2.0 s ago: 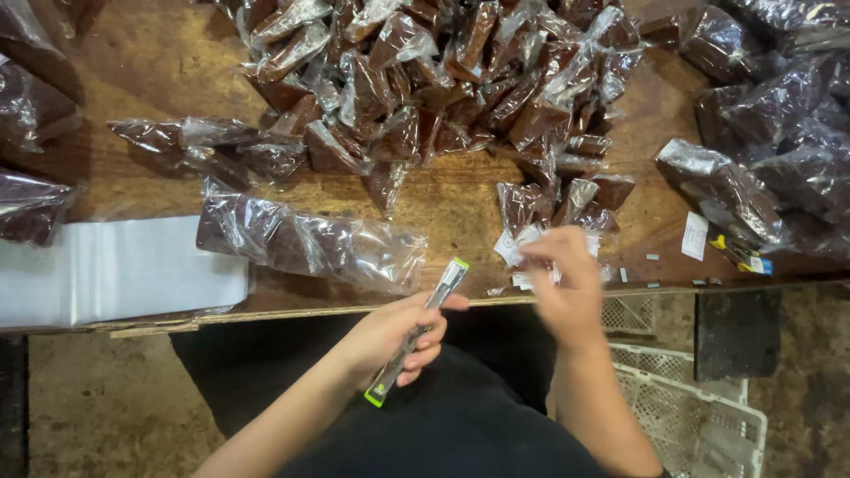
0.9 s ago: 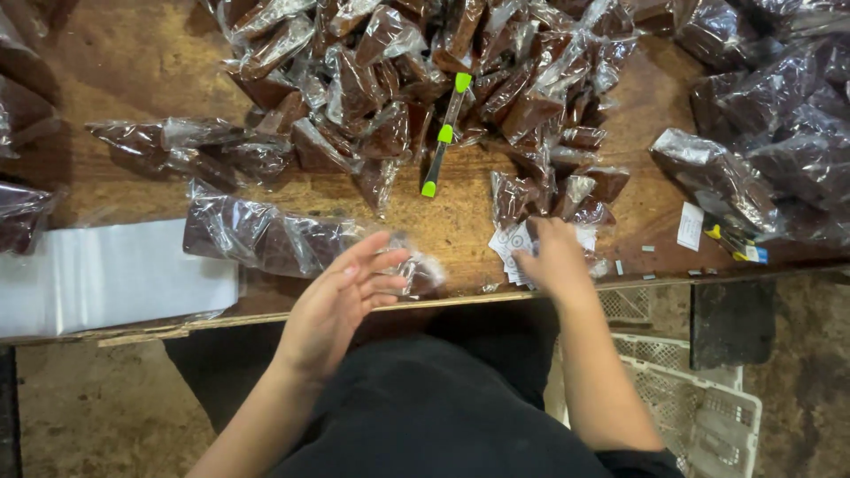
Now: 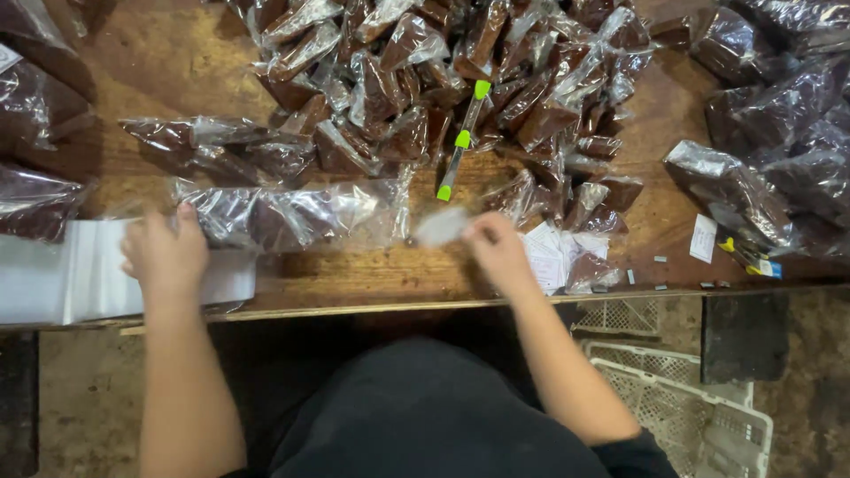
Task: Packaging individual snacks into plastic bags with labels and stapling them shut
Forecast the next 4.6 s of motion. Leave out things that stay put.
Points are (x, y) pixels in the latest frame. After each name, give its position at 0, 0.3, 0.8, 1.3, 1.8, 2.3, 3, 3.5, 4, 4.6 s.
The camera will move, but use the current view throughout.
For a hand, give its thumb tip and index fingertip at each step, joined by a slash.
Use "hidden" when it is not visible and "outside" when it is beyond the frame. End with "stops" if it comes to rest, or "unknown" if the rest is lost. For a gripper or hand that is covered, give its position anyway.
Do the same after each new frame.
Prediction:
clear plastic bag of snacks: (292, 216) (316, 224) (316, 227) (307, 223) (297, 218) (297, 218) (316, 232) (319, 230) (361, 237) (471, 265)
white paper label: (441, 227) (467, 247) (418, 222) (352, 234) (342, 232) (330, 229) (327, 236) (332, 236) (386, 238) hidden
wrapped brown snack: (510, 199) (510, 199) (510, 199) (462, 196) (433, 218) (444, 215) (413, 271) hidden hidden hidden
wrapped brown snack: hidden hidden hidden hidden (382, 130) (395, 110) hidden hidden hidden hidden
left hand: (184, 208)/(154, 209) (214, 193)/(226, 205) (316, 210)/(315, 190) (344, 211)/(337, 205) (397, 171)/(385, 180) (442, 222)/(430, 192) (379, 278)/(392, 233) (408, 278)/(410, 227) (449, 317)/(472, 263) (459, 312)/(477, 203)
right hand: (466, 234)/(468, 234) (492, 240)/(487, 234) (438, 237)/(440, 231) (433, 229)/(445, 227) (445, 240)/(457, 220) (476, 209)/(477, 205) (420, 256)/(419, 265) (407, 283)/(400, 262) (422, 261)/(404, 256) (490, 306)/(503, 294)

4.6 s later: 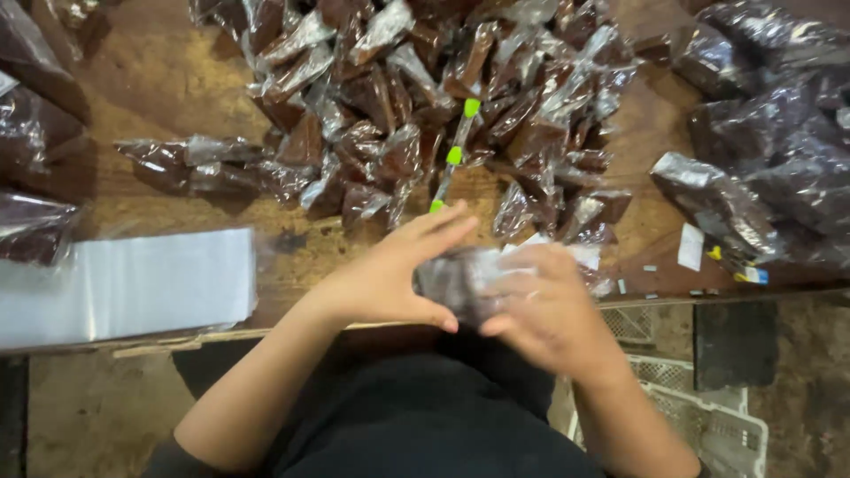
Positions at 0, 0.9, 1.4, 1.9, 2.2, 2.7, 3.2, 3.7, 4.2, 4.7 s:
green and silver stapler: (454, 155) (454, 155) (454, 155) (454, 155) (454, 156) (561, 190) (483, 352) (445, 310) (460, 266) (456, 315)
clear plastic bag of snacks: (467, 283) (430, 301) (435, 326) (413, 315) (385, 320) (390, 292) (410, 311) (388, 297) (182, 174) outside
white paper label: hidden hidden hidden hidden hidden hidden hidden hidden (177, 119) outside
left hand: (456, 328)/(472, 221) (440, 297)/(417, 304) (452, 330)/(444, 304) (415, 291)/(412, 284) (371, 292)/(401, 272) (392, 272)/(390, 256) (424, 299)/(401, 257) (439, 332)/(410, 281) (150, 183)/(167, 174) (248, 290)/(238, 282)
right hand: (487, 322)/(500, 310) (492, 292)/(516, 307) (466, 292)/(498, 261) (429, 264)/(427, 277) (432, 198)/(466, 176) (590, 176)/(584, 156) (475, 339)/(469, 317) (479, 264)/(467, 257) (465, 275)/(462, 256) (377, 224)/(357, 210)

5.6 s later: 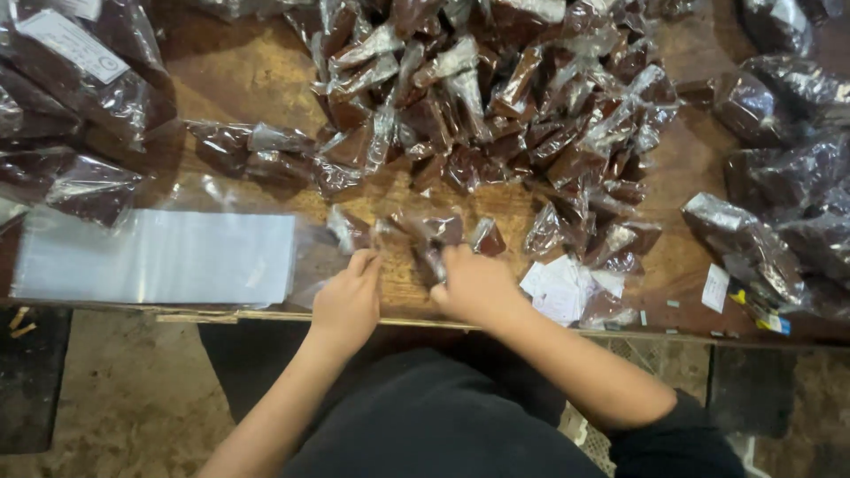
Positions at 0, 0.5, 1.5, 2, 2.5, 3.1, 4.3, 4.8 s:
clear plastic bag of snacks: (252, 259) (273, 259) (327, 250) (336, 245) (338, 250) (333, 230) (354, 240) (378, 248)
wrapped brown snack: hidden (513, 211) (513, 211) (510, 206) (443, 270) (399, 230) hidden hidden
wrapped brown snack: (487, 238) (487, 238) (487, 238) (487, 238) (487, 238) (487, 238) (521, 264) (503, 272)
left hand: (373, 291)/(379, 264) (376, 295)/(385, 252) (390, 301)/(402, 278) (393, 298)/(402, 276) (393, 298)/(402, 260) (396, 243)/(354, 207) (400, 276)/(418, 234) (436, 307)/(454, 261)
right hand: (440, 291)/(449, 268) (442, 306)/(426, 276) (414, 250)/(423, 249) (517, 210)/(508, 188) (455, 280)/(433, 236) (426, 258)/(418, 233) (484, 281)/(467, 253) (445, 275)/(447, 277)

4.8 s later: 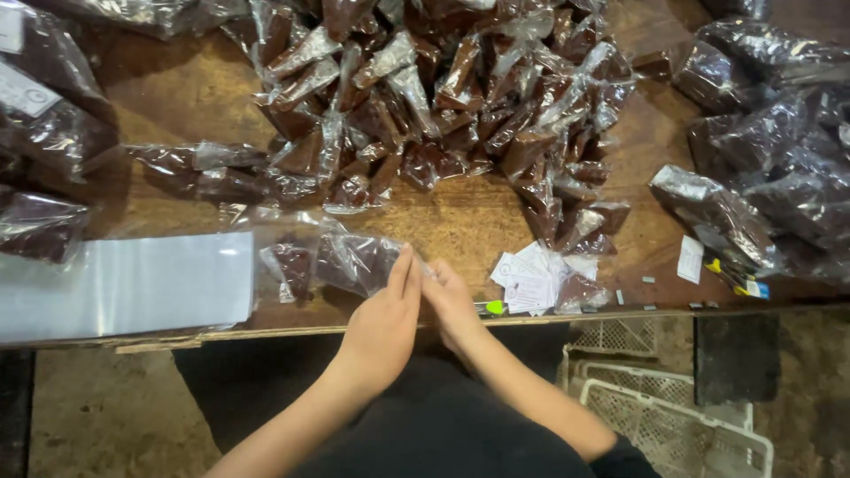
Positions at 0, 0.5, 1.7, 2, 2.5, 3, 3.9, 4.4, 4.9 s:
clear plastic bag of snacks: (339, 255) (361, 274) (347, 262) (337, 257) (364, 251) (363, 249) (348, 245) (348, 251) (341, 257)
white paper label: hidden hidden hidden hidden hidden (550, 251) (423, 254) (433, 264) (401, 286)
wrapped brown snack: (541, 212) (542, 209) (455, 269) hidden hidden hidden hidden hidden hidden
left hand: (401, 309)/(413, 260) (373, 233)/(383, 212) (421, 290)/(425, 250) (427, 292)/(431, 259) (368, 232)/(319, 200) (367, 229)/(321, 201) (352, 226)/(312, 198) (352, 230)/(313, 199) (355, 236)/(324, 203)
right hand: (411, 275)/(414, 276) (516, 243)/(541, 202) (428, 271)/(439, 245) (413, 302)/(401, 280) (519, 303)/(520, 275) (553, 264)/(552, 252) (467, 258)/(463, 251) (477, 266)/(473, 266) (433, 273)/(424, 273)

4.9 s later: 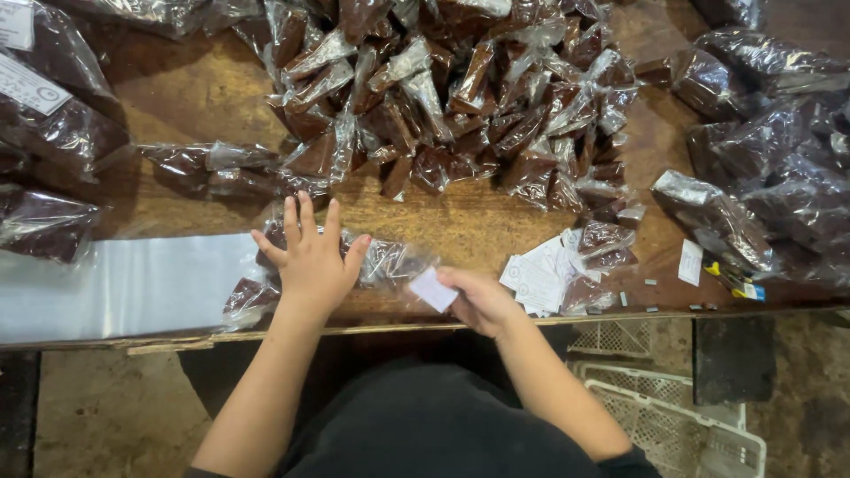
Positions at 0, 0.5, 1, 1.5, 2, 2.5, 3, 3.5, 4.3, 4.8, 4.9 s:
clear plastic bag of snacks: (361, 259) (367, 256) (354, 258) (353, 259) (371, 252) (371, 252) (371, 252) (371, 252) (353, 244) (357, 249) (371, 258)
white paper label: (433, 288) (509, 266) (421, 278) (404, 257) (402, 252) (402, 252) (402, 252) (402, 252) (377, 250) (352, 246) (355, 254)
wrapped brown snack: (250, 301) (250, 301) (250, 301) (266, 303) (214, 287) (382, 252) (351, 237) (403, 256) hidden hidden hidden
wrapped brown snack: (529, 177) (529, 177) (529, 177) (529, 177) (523, 177) (450, 255) (514, 244) (469, 269) (441, 282) hidden hidden
left hand: (365, 238)/(334, 205) (359, 228)/(320, 199) (263, 233)/(267, 241) (247, 285)/(239, 275) (231, 300)/(222, 277) (360, 262)/(365, 238) (332, 245)/(334, 232) (374, 244)/(384, 243) (415, 281)/(430, 248) (451, 305)/(465, 259) (470, 322)/(489, 267)
right hand: (441, 275)/(432, 274) (523, 255)/(525, 247) (437, 264)/(437, 256) (428, 252)/(432, 250) (524, 206)/(534, 157) (457, 242)/(454, 221) (484, 241)/(500, 227) (452, 288)/(459, 250) (437, 255)/(432, 259) (417, 322)/(435, 319) (417, 310)/(427, 303)

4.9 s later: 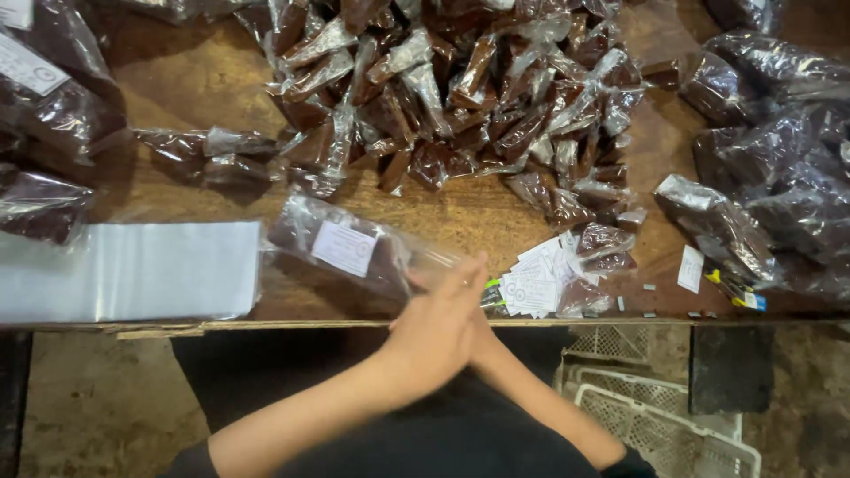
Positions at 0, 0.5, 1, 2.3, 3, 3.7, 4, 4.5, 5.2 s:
green and silver stapler: (491, 293) (491, 293) (491, 293) (491, 293) (491, 293) (468, 302) (480, 245) (489, 225) (468, 264)
clear plastic bag of snacks: (361, 252) (341, 295) (425, 301) (424, 305) (423, 323) (375, 320) (381, 308) (383, 315) (374, 328)
left hand: (464, 322)/(484, 267) (470, 360)/(446, 339) (413, 300)/(423, 285) (422, 291)/(423, 277) (444, 305)/(438, 300) (416, 319)/(410, 271) (408, 269)/(403, 258) (422, 270)/(403, 223) (434, 308)/(414, 244)
right hand: (411, 307)/(421, 301) (420, 361)/(428, 326) (488, 308)/(491, 299) (472, 296)/(497, 309) (446, 267)/(451, 244) (463, 310)/(477, 288) (482, 221)/(477, 232) (551, 199)/(502, 201) (499, 231)/(485, 230)

